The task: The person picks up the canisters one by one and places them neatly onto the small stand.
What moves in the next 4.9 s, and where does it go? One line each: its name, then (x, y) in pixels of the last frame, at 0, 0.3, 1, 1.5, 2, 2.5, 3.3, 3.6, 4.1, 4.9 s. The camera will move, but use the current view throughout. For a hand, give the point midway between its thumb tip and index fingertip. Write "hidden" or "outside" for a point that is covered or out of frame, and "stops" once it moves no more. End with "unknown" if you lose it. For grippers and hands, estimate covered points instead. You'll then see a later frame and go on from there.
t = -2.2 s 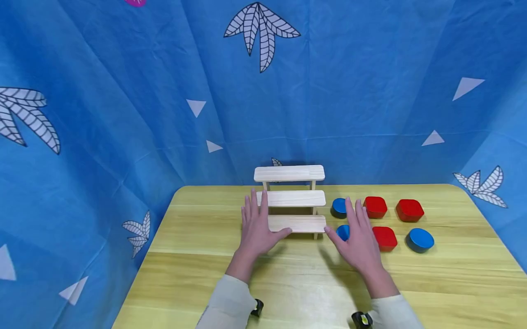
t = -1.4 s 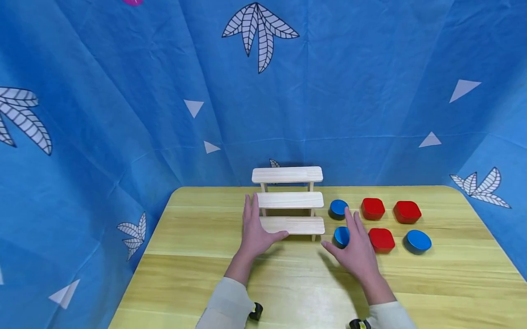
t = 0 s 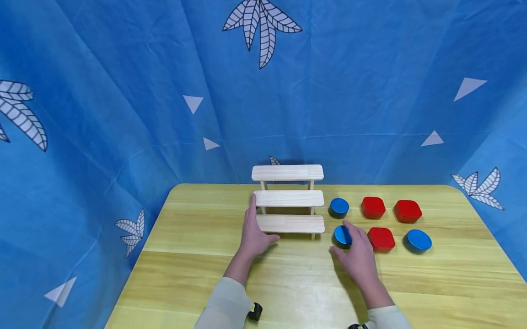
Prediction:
round blue canister: (343, 237) (343, 236) (343, 236) (343, 236) (343, 234) (341, 230) (340, 223) (337, 219) (332, 213) (322, 209)
right hand: (339, 233) (340, 233) (340, 233) (340, 233) (341, 231) (340, 226) (338, 218) (336, 216) (331, 211) (321, 206)

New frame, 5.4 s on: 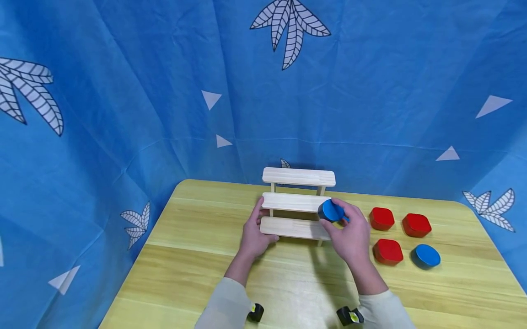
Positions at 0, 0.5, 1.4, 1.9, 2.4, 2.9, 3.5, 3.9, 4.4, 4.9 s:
round blue canister: (331, 211) (325, 207) (315, 198) (308, 193) (302, 188) (299, 184) (296, 180) (293, 178) (288, 176) (284, 172)
right hand: (328, 209) (323, 206) (312, 196) (306, 192) (300, 187) (296, 183) (292, 179) (289, 177) (284, 175) (281, 172)

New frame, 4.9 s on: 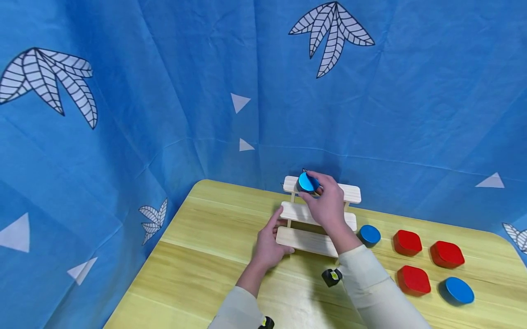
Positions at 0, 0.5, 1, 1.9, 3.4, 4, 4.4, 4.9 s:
right hand: (304, 182) (302, 180) (302, 178) (304, 181) (314, 189) (321, 192) (324, 195) (328, 197)

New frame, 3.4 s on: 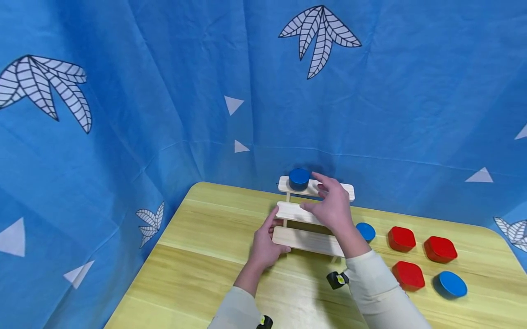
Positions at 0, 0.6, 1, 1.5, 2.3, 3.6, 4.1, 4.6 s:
right hand: (308, 188) (315, 191) (318, 194) (322, 196) (330, 200) (342, 210) (345, 212) (349, 216)

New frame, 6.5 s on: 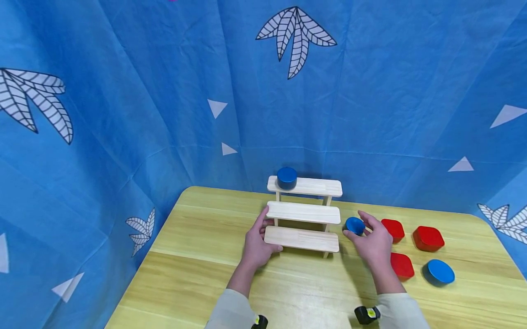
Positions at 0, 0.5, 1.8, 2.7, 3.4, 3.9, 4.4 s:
round blue canister: (354, 227) (354, 227) (353, 227) (353, 227) (355, 223) (355, 218) (356, 213)

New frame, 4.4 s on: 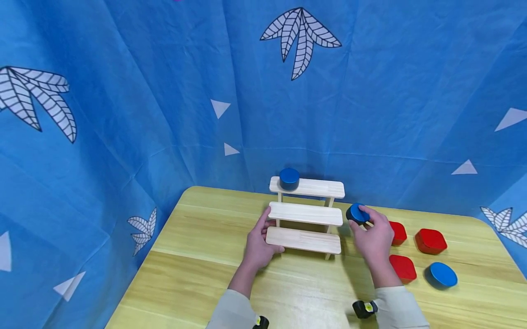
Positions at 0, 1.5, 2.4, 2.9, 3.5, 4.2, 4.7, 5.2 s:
round blue canister: (358, 215) (357, 202) (353, 196) (347, 193) (341, 190) (334, 186) (330, 183) (328, 182)
right hand: (356, 212) (355, 200) (352, 195) (346, 192) (339, 190) (333, 186) (328, 183) (326, 181)

